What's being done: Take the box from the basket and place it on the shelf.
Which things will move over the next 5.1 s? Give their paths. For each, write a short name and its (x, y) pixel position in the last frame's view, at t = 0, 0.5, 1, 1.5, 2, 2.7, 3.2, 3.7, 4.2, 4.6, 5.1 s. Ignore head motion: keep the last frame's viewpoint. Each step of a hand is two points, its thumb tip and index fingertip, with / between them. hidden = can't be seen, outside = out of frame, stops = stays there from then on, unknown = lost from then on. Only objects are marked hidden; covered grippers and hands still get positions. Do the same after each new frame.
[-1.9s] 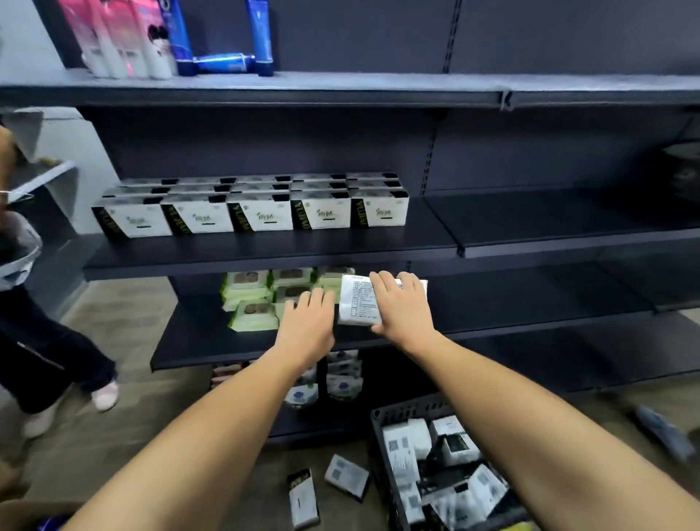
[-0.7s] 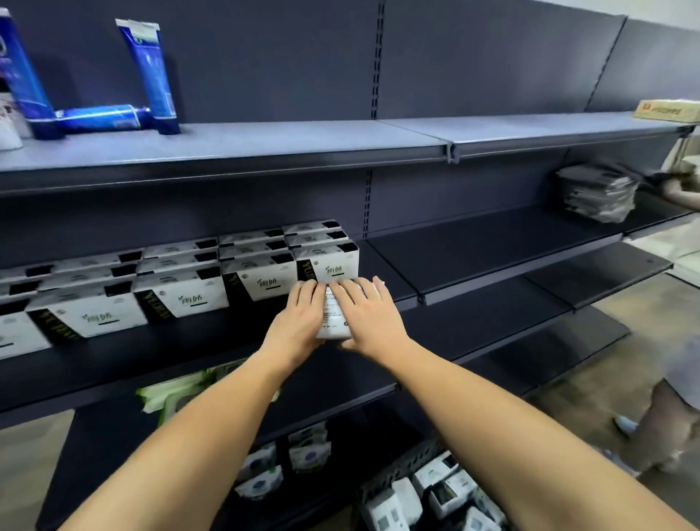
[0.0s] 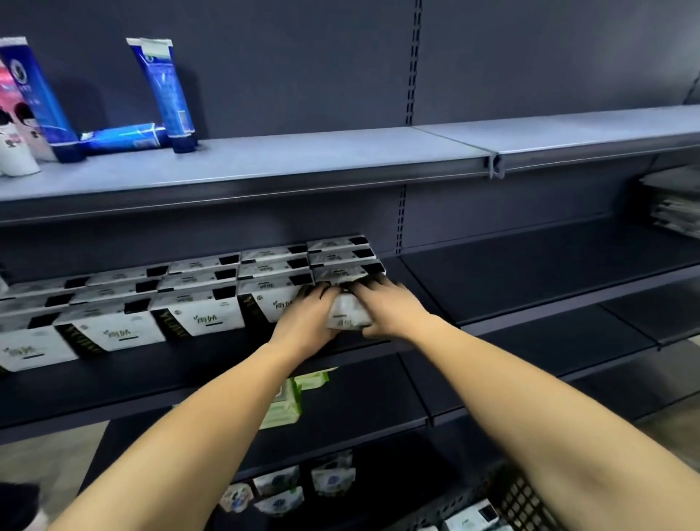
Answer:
white and black tissue box: (350, 310) (344, 312) (336, 316) (343, 320) (351, 309) (351, 300) (357, 306) stops
left hand: (338, 325)/(340, 288) (338, 327)/(330, 288) (330, 324)/(316, 286) (298, 321)/(290, 298) (304, 319)/(295, 300) (307, 320)/(300, 302) (335, 350)/(331, 327) (427, 507)/(423, 471) outside/(504, 522) outside outside
right hand: (364, 330)/(354, 286) (363, 349)/(358, 293) (355, 330)/(343, 293) (368, 351)/(340, 313) (372, 338)/(341, 304) (363, 308)/(332, 277) (374, 354)/(376, 308) outside/(498, 483) outside outside outside

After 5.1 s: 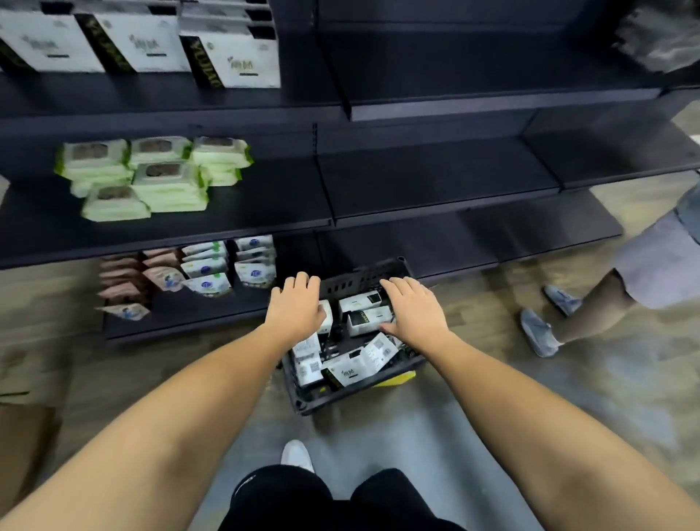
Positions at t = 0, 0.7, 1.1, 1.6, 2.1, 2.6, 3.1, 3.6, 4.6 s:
white and black tissue box: (348, 369) (348, 369) (348, 369) (343, 359) (349, 319) (341, 268) (294, 296) (218, 276) (145, 159)
left hand: (321, 303)/(314, 283) (331, 342)/(321, 327) (328, 357)/(321, 344) (325, 356)/(320, 343) (317, 331)/(313, 313) (297, 293)/(295, 273) (242, 326)/(231, 293) (165, 305)/(159, 277) (74, 178)/(72, 141)
right hand: (376, 323)/(383, 276) (354, 348)/(348, 314) (341, 368)/(337, 339) (358, 360)/(349, 346) (365, 328)/(359, 306) (360, 281)/(358, 258) (319, 301)/(314, 284) (242, 280)/(235, 257) (174, 173)/(163, 138)

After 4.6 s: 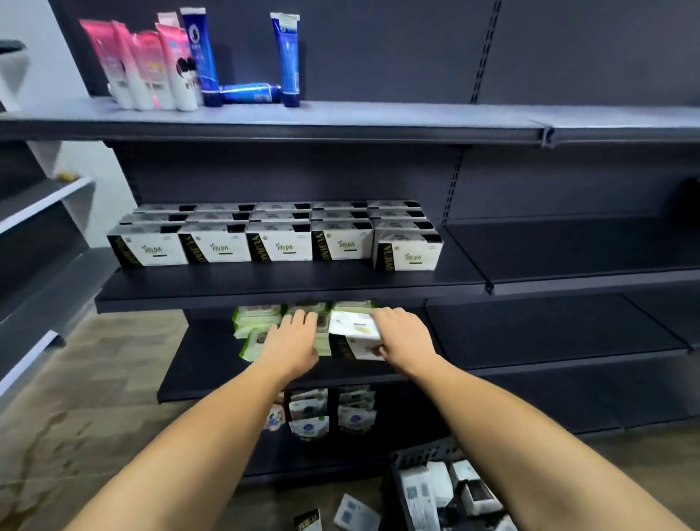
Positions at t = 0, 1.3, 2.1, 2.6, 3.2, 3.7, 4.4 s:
white and black tissue box: (360, 334) (335, 262) (337, 258) (340, 253) stops
left hand: (311, 348)/(311, 320) (297, 270)/(301, 235) (292, 271)/(295, 238) (295, 270)/(297, 243) (318, 293)/(316, 266) (348, 321)/(346, 291) (426, 451)/(427, 409)
right hand: (378, 345)/(374, 319) (339, 271)/(334, 240) (343, 272)/(325, 248) (349, 254)/(326, 228) (363, 282)/(367, 239) (393, 319)/(401, 277) (482, 474)/(501, 416)

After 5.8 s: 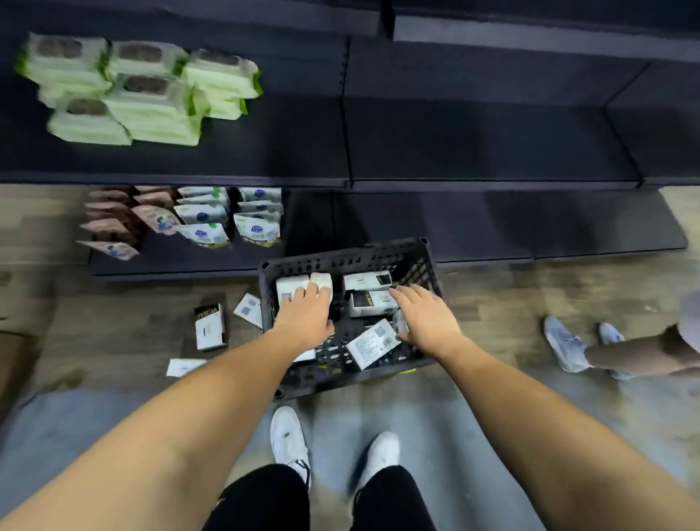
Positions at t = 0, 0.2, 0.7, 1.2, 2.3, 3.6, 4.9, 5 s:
white and black tissue box: (373, 343) (373, 343) (369, 345) (368, 349) (357, 292) (180, 302) outside outside
left hand: (330, 319)/(323, 291) (334, 326)/(326, 304) (341, 344)/(332, 323) (336, 348)/(328, 332) (305, 312)/(301, 284) (109, 375)/(83, 341) outside outside
right hand: (396, 331)/(393, 284) (383, 332)/(375, 291) (380, 347)/(363, 317) (381, 354)/(362, 325) (370, 317)/(364, 260) (220, 322)/(173, 267) outside outside

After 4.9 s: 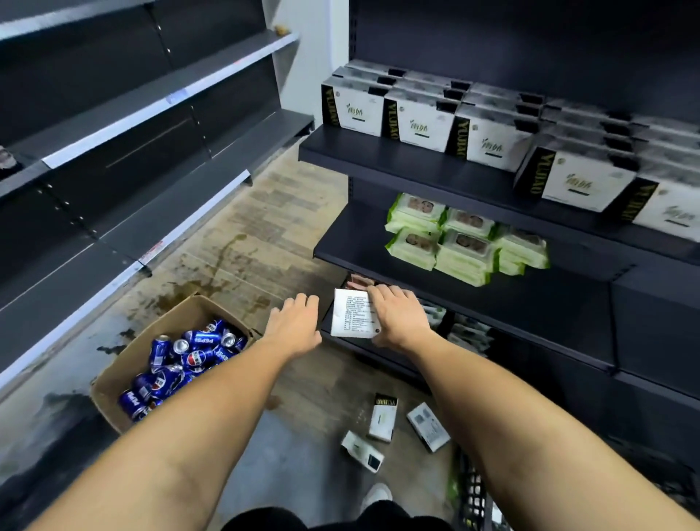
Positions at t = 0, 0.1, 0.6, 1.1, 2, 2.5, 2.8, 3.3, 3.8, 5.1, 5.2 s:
white and black tissue box: (361, 314) (366, 307) (387, 278) (442, 218) (465, 160) (464, 154) (468, 164) (468, 163) (463, 177) (480, 168) (480, 166)
left hand: (319, 330)/(313, 302) (322, 317)/(318, 290) (337, 277)/(348, 249) (382, 208)/(401, 169) (436, 170)/(458, 106) (440, 158)/(460, 120) (432, 156)/(459, 116) (441, 154)/(468, 111) (404, 159)/(421, 117) (425, 143)/(437, 108) (427, 146)/(440, 112)
right hand: (371, 335)/(369, 285) (378, 325)/(377, 279) (380, 295)/(398, 251) (428, 235)/(454, 178) (445, 170)/(472, 112) (472, 153)/(487, 118) (471, 164)/(484, 110) (458, 168)/(473, 113) (460, 192)/(463, 150) (465, 189)/(485, 136) (463, 190)/(484, 139)

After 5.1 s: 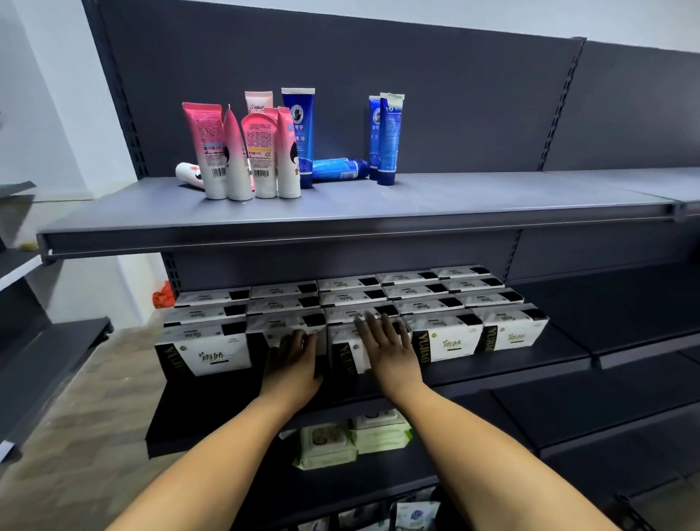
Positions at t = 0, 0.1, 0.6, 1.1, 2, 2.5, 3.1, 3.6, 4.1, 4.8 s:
left hand: (321, 367)/(315, 328) (326, 371)/(321, 332) (413, 481)/(419, 437) outside outside outside outside outside outside outside
right hand: (372, 385)/(364, 331) (374, 389)/(367, 336) (448, 482)/(469, 431) outside outside outside outside outside outside outside

